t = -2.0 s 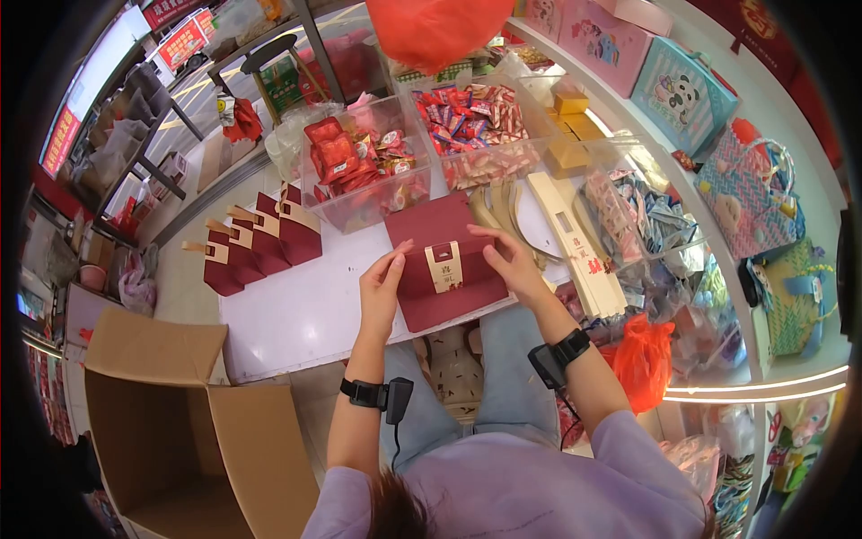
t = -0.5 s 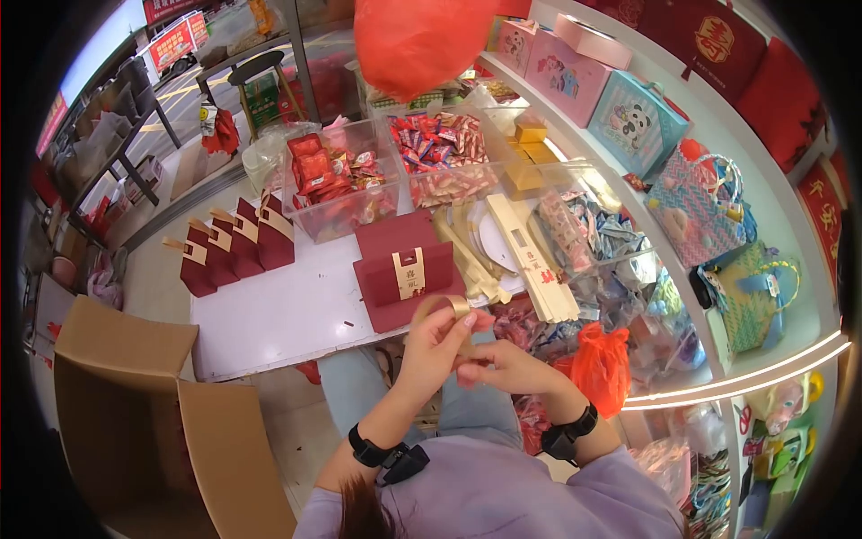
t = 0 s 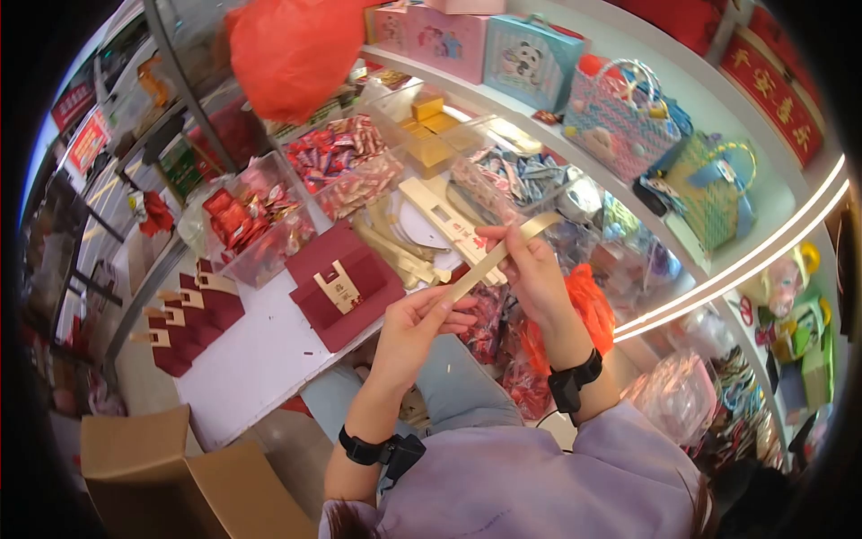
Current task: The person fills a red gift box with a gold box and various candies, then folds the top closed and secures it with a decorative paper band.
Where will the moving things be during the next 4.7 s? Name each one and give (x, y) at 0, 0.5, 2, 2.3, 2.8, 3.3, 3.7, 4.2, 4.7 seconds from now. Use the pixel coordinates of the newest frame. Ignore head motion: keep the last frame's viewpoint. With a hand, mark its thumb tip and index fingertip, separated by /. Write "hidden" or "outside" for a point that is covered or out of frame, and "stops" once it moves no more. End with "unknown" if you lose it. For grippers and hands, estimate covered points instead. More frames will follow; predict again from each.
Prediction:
gold handle strap: (496, 253) (528, 263) (489, 298) (499, 290) (504, 307) (443, 276) (408, 275) stops
left hand: (448, 297)/(462, 285) (460, 299)/(472, 291) (447, 285)/(449, 273) (449, 288)/(449, 286) (480, 301)/(477, 257) (427, 295)/(438, 281) (392, 318)/(404, 289) (373, 310)/(370, 291) (387, 308)/(388, 301)
right hand: (512, 224)/(478, 232) (536, 245)/(517, 247) (493, 305)/(482, 313) (499, 295)/(490, 302) (489, 268)/(487, 267) (453, 250)/(448, 246) (417, 239)/(410, 243) (417, 248)/(409, 261) (440, 229)/(429, 240)

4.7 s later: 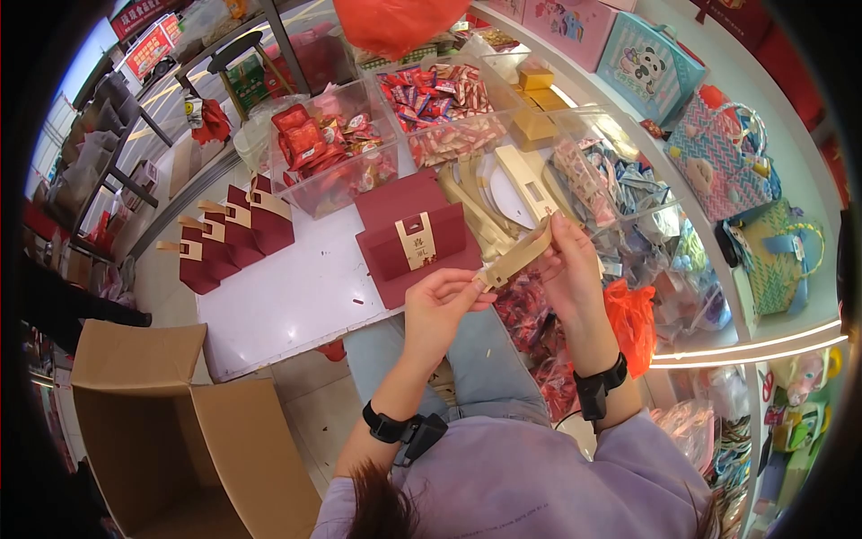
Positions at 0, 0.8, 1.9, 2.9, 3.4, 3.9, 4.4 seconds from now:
gold handle strap: (520, 255) (575, 249) (579, 239) (517, 255) (508, 253) (502, 253) (470, 264)
left hand: (478, 282)/(480, 275) (508, 300)/(509, 284) (505, 294)/(505, 272) (493, 271)/(481, 261) (478, 268)/(464, 260) (473, 272)/(465, 257) (471, 271)/(463, 259)
right hand: (562, 216)/(546, 223) (613, 212)/(598, 213) (623, 212)/(610, 212) (547, 233)/(546, 232) (544, 237)/(538, 228) (535, 233)/(530, 226) (482, 269)/(481, 260)

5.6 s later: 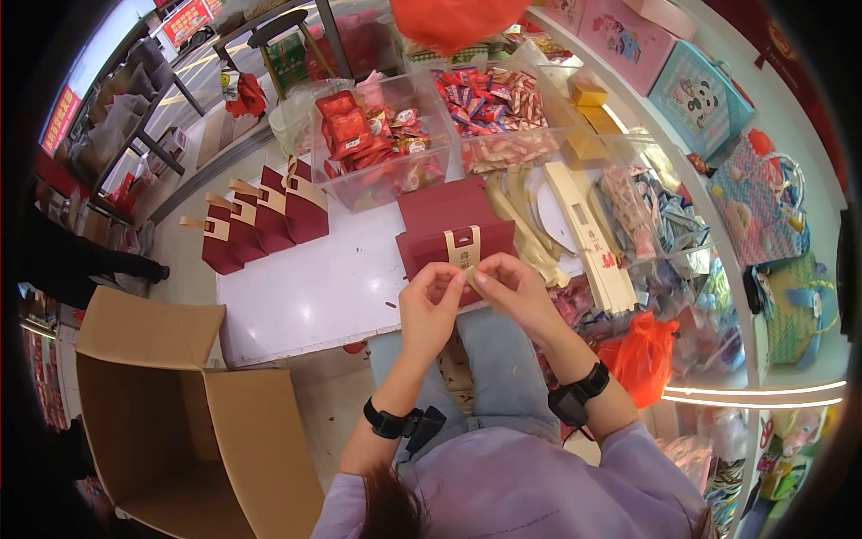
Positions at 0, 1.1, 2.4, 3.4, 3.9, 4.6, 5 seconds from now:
gold handle strap: (469, 274) (474, 272) (464, 249) (460, 220) (460, 231) (466, 230) (463, 222)
left hand: (461, 273)/(461, 273) (448, 243)/(454, 231) (449, 222)/(447, 215) (445, 215)/(438, 203) (454, 215)/(440, 204) (456, 224)/(442, 218) (467, 231)/(450, 235)
right hand: (478, 275)/(474, 276) (468, 247)/(470, 246) (468, 249)/(475, 245) (462, 217)/(470, 211) (461, 222)/(469, 217) (466, 215)/(470, 213) (468, 214)/(473, 214)

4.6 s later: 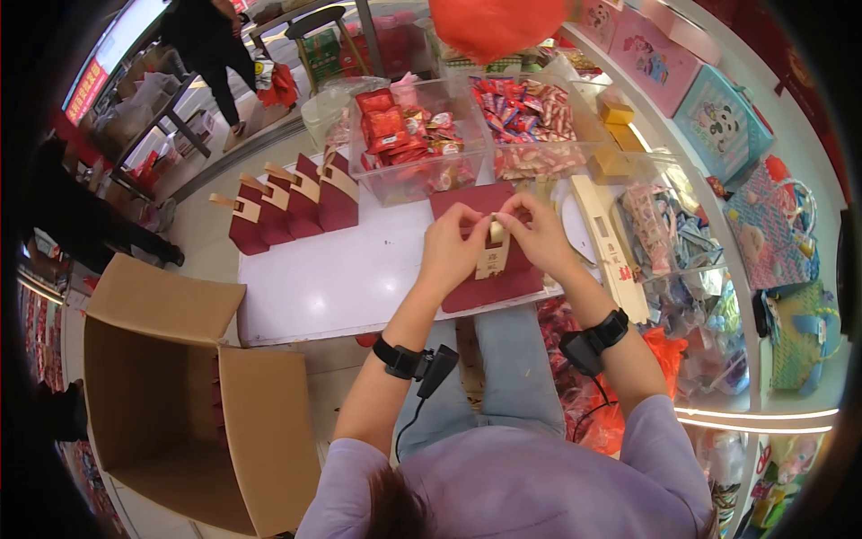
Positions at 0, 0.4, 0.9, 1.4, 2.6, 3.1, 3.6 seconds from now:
left hand: (486, 224)/(474, 217) (496, 232)/(480, 234) (490, 229)/(477, 231) (479, 226)/(475, 221) (492, 236)/(484, 228) stops
right hand: (498, 216)/(501, 214) (499, 215)/(503, 216) (498, 215)/(500, 214) (503, 234)/(500, 224) (498, 227)/(496, 223) (501, 225)/(497, 218) (503, 203)/(495, 200)

